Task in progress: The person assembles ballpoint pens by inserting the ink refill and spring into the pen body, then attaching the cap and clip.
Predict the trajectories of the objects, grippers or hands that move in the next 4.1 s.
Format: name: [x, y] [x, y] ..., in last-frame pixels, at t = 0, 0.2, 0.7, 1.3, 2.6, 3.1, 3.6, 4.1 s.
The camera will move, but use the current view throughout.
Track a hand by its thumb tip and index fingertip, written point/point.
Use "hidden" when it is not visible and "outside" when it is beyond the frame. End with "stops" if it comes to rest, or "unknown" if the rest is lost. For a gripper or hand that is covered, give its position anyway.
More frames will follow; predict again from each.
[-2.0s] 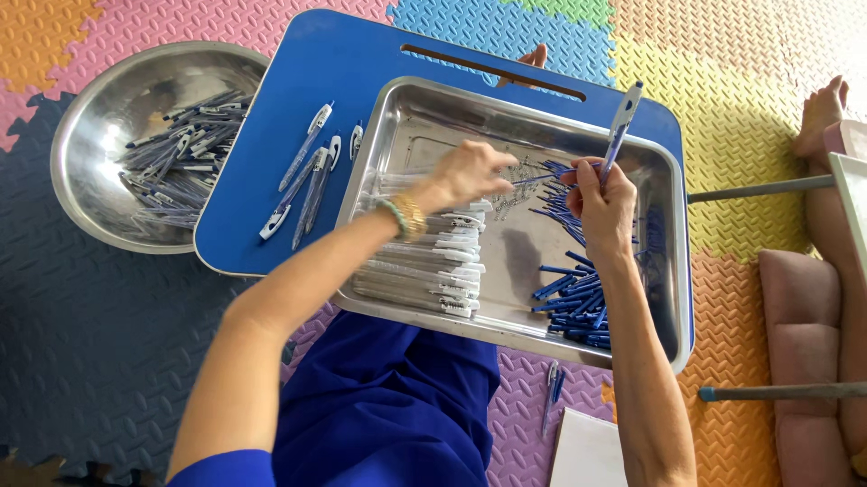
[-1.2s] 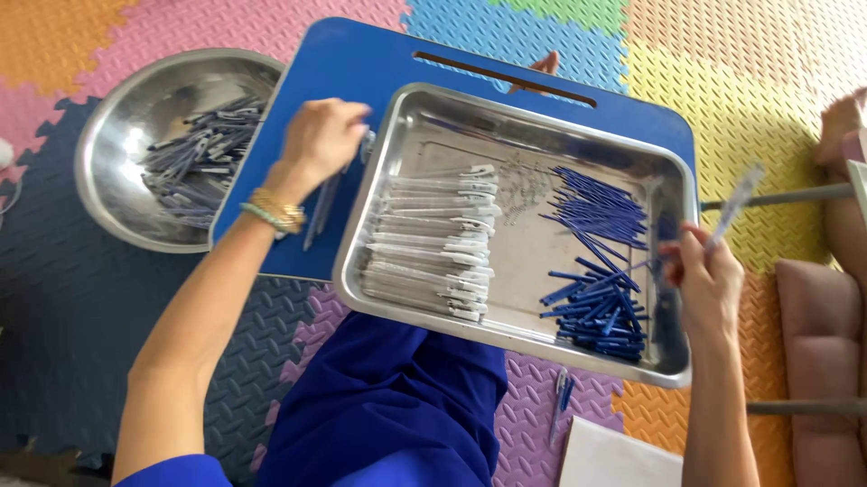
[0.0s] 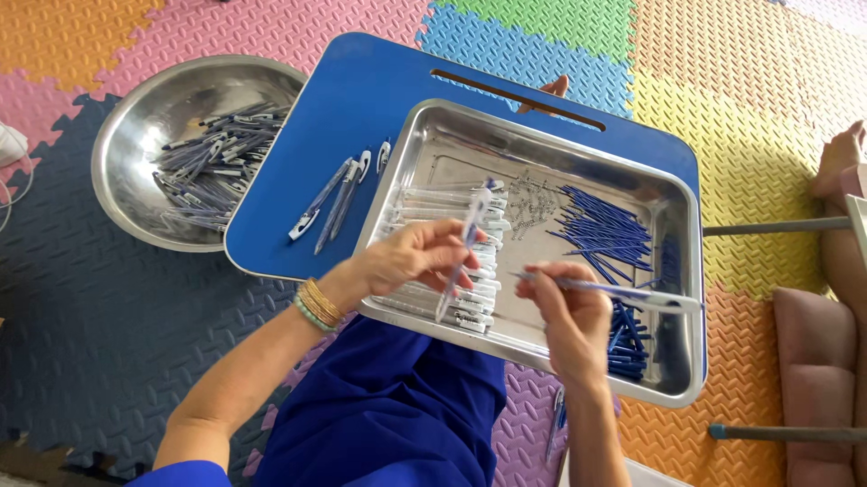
blue pen with white clip: [610, 289] [594, 280] [585, 286] [587, 287] [677, 245] [660, 293] [610, 256] [666, 263]
clear pen with white clip: [465, 250] [478, 267] [484, 279] [482, 283] [473, 317] [489, 278] [526, 245] [498, 205]
thin blue ink refill: hidden hidden hidden hidden hidden hidden [556, 269] [586, 248]
blue pen plunger: hidden hidden hidden hidden [617, 257] [601, 285] hidden hidden
left hand: [467, 253]/[482, 241] [477, 274]/[496, 250] [485, 289]/[507, 254] [488, 292]/[508, 263] [484, 320]/[513, 282] [492, 284]/[509, 271] [525, 227]/[522, 237] [493, 205]/[511, 203]
right hand: [536, 278]/[542, 272] [527, 264]/[532, 261] [517, 265]/[523, 262] [515, 269]/[525, 263] [661, 241]/[643, 247] [615, 280]/[604, 282] [570, 253]/[548, 253] [617, 257]/[607, 250]

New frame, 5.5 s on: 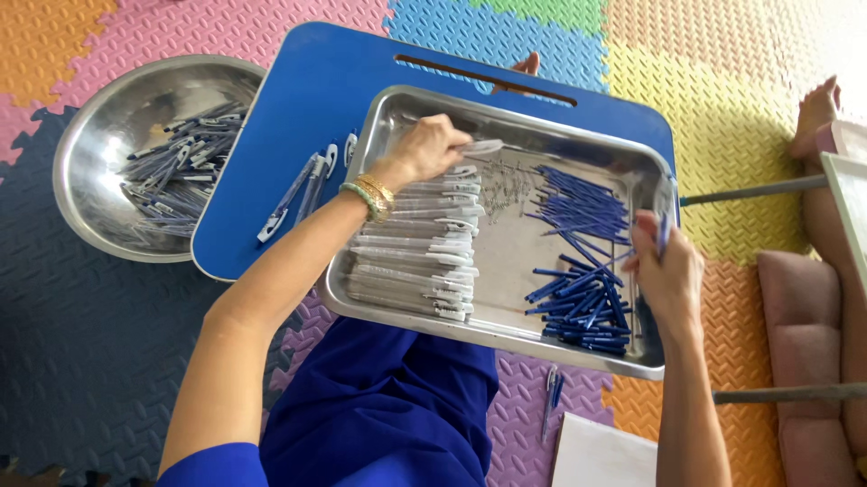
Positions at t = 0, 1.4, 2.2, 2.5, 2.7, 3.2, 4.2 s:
blue pen with white clip: [664, 223] [685, 296] [566, 236] [558, 231] [630, 273] [565, 284] [502, 353]
clear pen with white clip: [454, 152] [428, 164] stops
clear pen with white clip: [287, 198] [280, 190] [440, 285] [443, 299] [440, 280] [442, 280] [449, 278]
left hand: [459, 162]/[468, 151] [292, 193]/[290, 195] [437, 290]/[455, 275] [455, 305]/[480, 277] [457, 287]/[477, 259] [464, 287]/[480, 250] [470, 281]/[480, 249]
right hand: [636, 230]/[638, 218] [684, 285]/[630, 277] [543, 244]/[517, 256] [525, 239]/[502, 254] [627, 268]/[563, 258] [494, 266]/[506, 263] [468, 283]/[466, 288]

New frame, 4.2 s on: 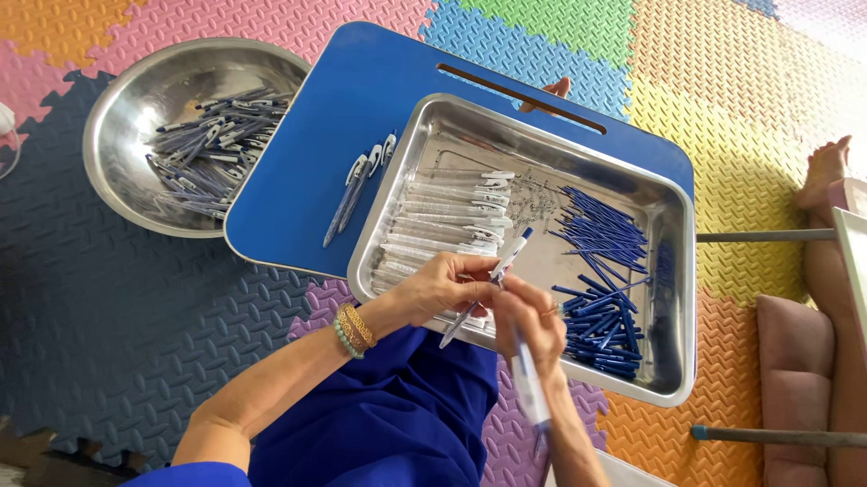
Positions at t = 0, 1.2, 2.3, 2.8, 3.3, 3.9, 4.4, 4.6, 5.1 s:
blue pen with white clip: [524, 365] [657, 288] [687, 200] [697, 221] [584, 253] [635, 238] [654, 274] [642, 321] [577, 328]
clear pen with white clip: [486, 287] [478, 290] [506, 164] [465, 164] [468, 174] hidden hidden hidden hidden
clear pen with white clip: [344, 200] [344, 200] [344, 200] [344, 200] [344, 200] [344, 204] [340, 187] [368, 206] [456, 304]
thin blue ink refill: hidden [543, 280] [618, 210] [625, 232] hidden hidden hidden hidden hidden
left hand: [497, 292]/[507, 262] [495, 303]/[514, 283] [522, 175]/[517, 174] [462, 172]/[472, 173] [458, 178]/[480, 178] [360, 188]/[353, 169] [347, 179]/[347, 160] [367, 208]/[377, 178] [459, 292]/[481, 274]
right hand: [497, 293]/[495, 298] [637, 302]/[624, 306] [658, 205]/[646, 212] [668, 229]/[654, 230] [585, 266]/[594, 274] [622, 252]/[616, 255] [637, 275]/[598, 282] [601, 309]/[571, 310] [517, 304]/[521, 298]

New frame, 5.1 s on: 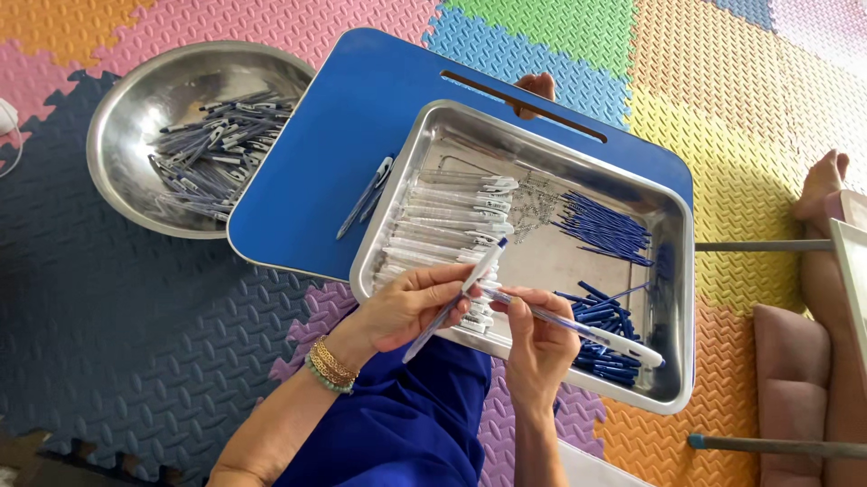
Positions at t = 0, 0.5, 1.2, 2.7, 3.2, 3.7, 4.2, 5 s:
blue pen with white clip: [576, 326] [574, 325] [503, 387] [636, 282] [609, 254] [653, 256] [659, 250] [646, 271]
clear pen with white clip: [455, 300] [465, 300] [475, 291] [500, 288] [522, 223] [504, 195] [531, 224] [473, 180]
thin blue ink refill: hidden hidden hidden hidden [563, 263] [580, 246] [582, 246] [580, 265]
left hand: [458, 290]/[481, 272] [468, 293]/[491, 277] [473, 296]/[486, 273] [503, 296]/[524, 281] [524, 227]/[525, 237] [493, 190]/[505, 204] [533, 229]/[536, 230] [471, 184]/[492, 181]
right hand: [516, 302]/[520, 295] [517, 300]/[524, 296] [478, 317]/[477, 321] [602, 278]/[568, 270] [579, 250]/[555, 248] [608, 256]/[600, 250] [618, 255]/[611, 248] [632, 278]/[621, 268]

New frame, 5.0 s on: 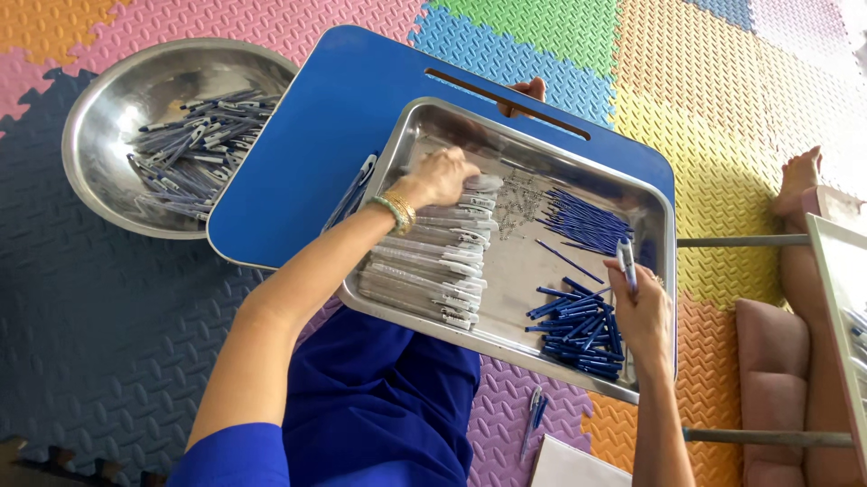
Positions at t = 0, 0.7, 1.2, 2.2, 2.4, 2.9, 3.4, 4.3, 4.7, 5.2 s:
blue pen with white clip: [629, 268] [656, 327] [685, 374] [562, 324] [562, 326] [561, 330] [606, 310] [675, 273] [643, 295] [599, 242]
clear pen with white clip: [348, 195] [344, 196] [312, 170] [452, 310] [455, 307] [459, 307] [463, 317] [455, 354] [455, 347] [467, 302]
thin blue ink refill: hidden hidden hidden hidden hidden hidden hidden hidden [528, 292] [547, 260]
blue pen plunger: hidden hidden [337, 118] [491, 245] [491, 244] [491, 249] [504, 259] [612, 282] hidden hidden
left hand: [458, 185]/[478, 181] [358, 193]/[352, 186] [330, 169]/[331, 159] [464, 306]/[487, 295] [464, 303]/[490, 288] [470, 308]/[489, 291] [474, 316]/[494, 289] [468, 352]/[496, 329] [471, 346]/[497, 328] [483, 299]/[506, 288]
right hand: [615, 275]/[604, 265] [624, 306]/[609, 299] [661, 344]/[606, 336] [502, 293]/[508, 290] [500, 297]/[507, 294] [494, 298]/[504, 301] [539, 273]/[519, 271] [658, 266]/[640, 273] [629, 313]/[628, 321] [579, 249]/[569, 250]

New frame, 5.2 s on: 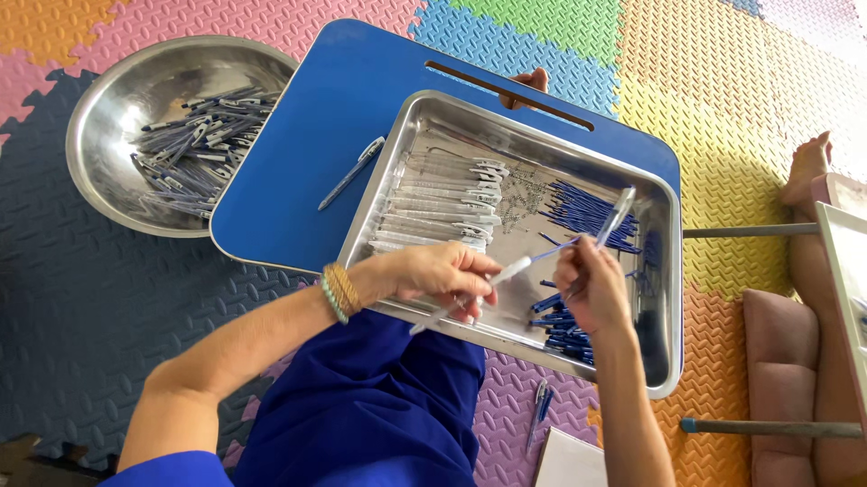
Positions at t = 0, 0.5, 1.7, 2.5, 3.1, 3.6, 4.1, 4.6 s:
blue pen with white clip: [606, 233] [658, 213] [687, 243] [591, 276] [575, 277] [572, 275] [524, 349] [575, 239]
clear pen with white clip: [471, 295] [490, 192] hidden hidden hidden hidden hidden hidden
clear pen with white clip: [351, 173] [351, 173] [355, 171] [433, 240] [464, 275] [467, 277] [467, 279] [478, 315]
thin blue ink refill: [553, 252] [585, 221] hidden hidden hidden hidden hidden hidden
left hand: [488, 292]/[511, 281] [498, 204]/[503, 202] [367, 156]/[370, 141] [436, 256]/[454, 233] [467, 284]/[488, 252] [472, 285]/[488, 250] [478, 284]/[491, 252] [482, 316]/[511, 284]
right hand: [585, 240]/[575, 241] [632, 216]/[627, 215] [665, 246]/[656, 235] [535, 269]/[542, 264] [510, 261]/[522, 256] [507, 260]/[519, 258] [485, 285]/[485, 293] [530, 248]/[516, 259]

